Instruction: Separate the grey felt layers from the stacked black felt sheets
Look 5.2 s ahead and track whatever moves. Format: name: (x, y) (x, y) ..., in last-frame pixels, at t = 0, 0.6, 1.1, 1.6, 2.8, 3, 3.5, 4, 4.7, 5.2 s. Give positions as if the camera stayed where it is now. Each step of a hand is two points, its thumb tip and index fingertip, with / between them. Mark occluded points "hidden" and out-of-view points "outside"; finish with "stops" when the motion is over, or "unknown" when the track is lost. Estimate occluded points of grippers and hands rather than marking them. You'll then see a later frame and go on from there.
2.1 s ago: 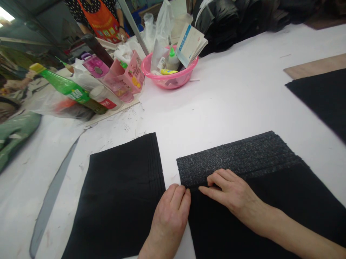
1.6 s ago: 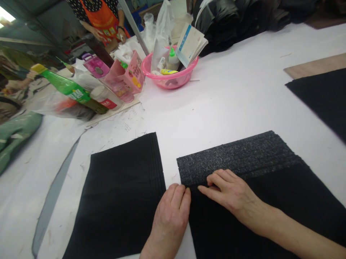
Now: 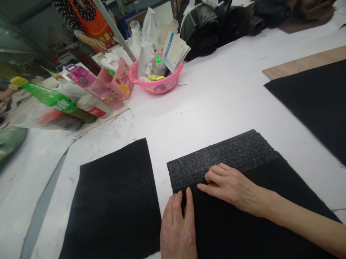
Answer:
black felt sheet with grey edge: (249, 219) (252, 223) (252, 222) (252, 219) (261, 215) (266, 215) (268, 214) (270, 212) (268, 208) (272, 207)
left hand: (182, 212)/(189, 192) (188, 211)/(196, 191) (190, 206)/(200, 186) (195, 205)/(206, 185) (208, 194)/(222, 178) (213, 192)/(226, 176) (216, 190)/(232, 173) (219, 187)/(238, 170) (223, 185)/(241, 170) (229, 180)/(248, 165)
right hand: (209, 187)/(199, 187) (208, 187)/(200, 186) (224, 181)/(215, 183) (224, 182)/(216, 182) (240, 173)/(231, 176) (245, 172)/(236, 175) (255, 169)/(246, 171) (261, 166)/(250, 168) (265, 165)/(256, 166) (275, 158)/(264, 162)

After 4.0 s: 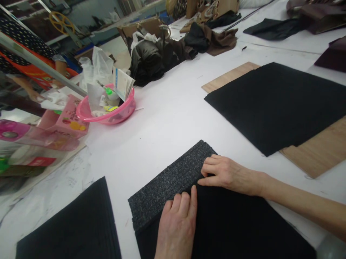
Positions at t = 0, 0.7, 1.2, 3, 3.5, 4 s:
black felt sheet with grey edge: (219, 227) (218, 222) (220, 220) hidden hidden (184, 220)
left hand: (181, 212)/(194, 188) (183, 210)/(196, 187) (189, 200)/(201, 179) unknown
right hand: (205, 180)/(201, 184) (211, 177)/(206, 179) (216, 169)/(210, 174) unknown

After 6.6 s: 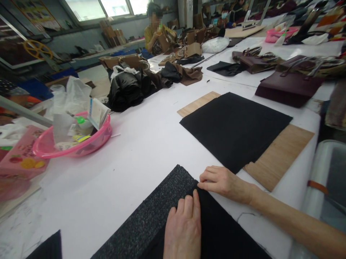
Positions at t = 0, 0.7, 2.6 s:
black felt sheet with grey edge: (211, 241) outside outside
left hand: (190, 214)/(196, 193) (202, 207)/(199, 191) outside
right hand: (203, 184)/(201, 188) (210, 190)/(200, 189) (194, 204)/(193, 206)

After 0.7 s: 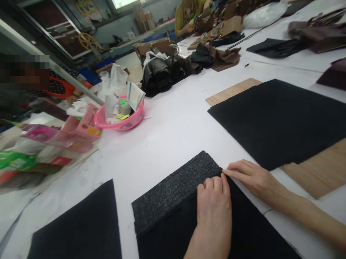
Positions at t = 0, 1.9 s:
black felt sheet with grey edge: (211, 234) (209, 248)
left hand: (224, 190)/(222, 176) outside/(145, 249)
right hand: (234, 177)/(224, 174) (216, 186)/(214, 187)

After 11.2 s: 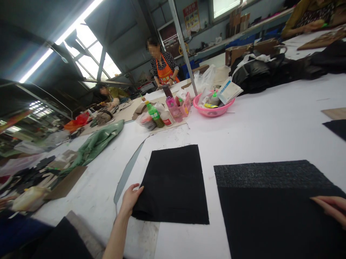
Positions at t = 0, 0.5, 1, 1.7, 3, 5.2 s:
black felt sheet with grey edge: (287, 227) (287, 227) (287, 227) (287, 227) (294, 221) (304, 220)
left hand: (143, 186)/(142, 185) (142, 186)/(141, 186) (150, 189)/(149, 185) (210, 192)/(215, 191) (222, 197)/(219, 184) (228, 194)/(229, 197)

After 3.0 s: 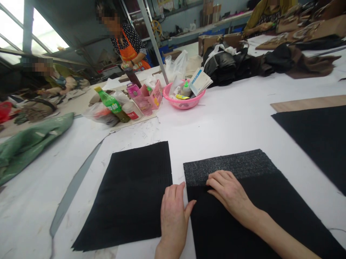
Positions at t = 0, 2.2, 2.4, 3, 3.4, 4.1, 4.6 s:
black felt sheet with grey edge: (254, 223) (261, 218) (260, 220) (251, 217) (250, 206) (245, 199) (245, 197)
left hand: (191, 200)/(188, 187) (196, 197)/(197, 200) (198, 196)/(198, 198) (198, 197)/(196, 193) (191, 185)/(193, 189) (191, 188)/(197, 188) (190, 188)/(196, 187)
right hand: (211, 187)/(209, 189) (249, 177)/(249, 161) (295, 166)/(296, 156) (215, 191)/(209, 180) (214, 185)/(210, 183) (217, 185)/(207, 183) (215, 185)/(206, 183)

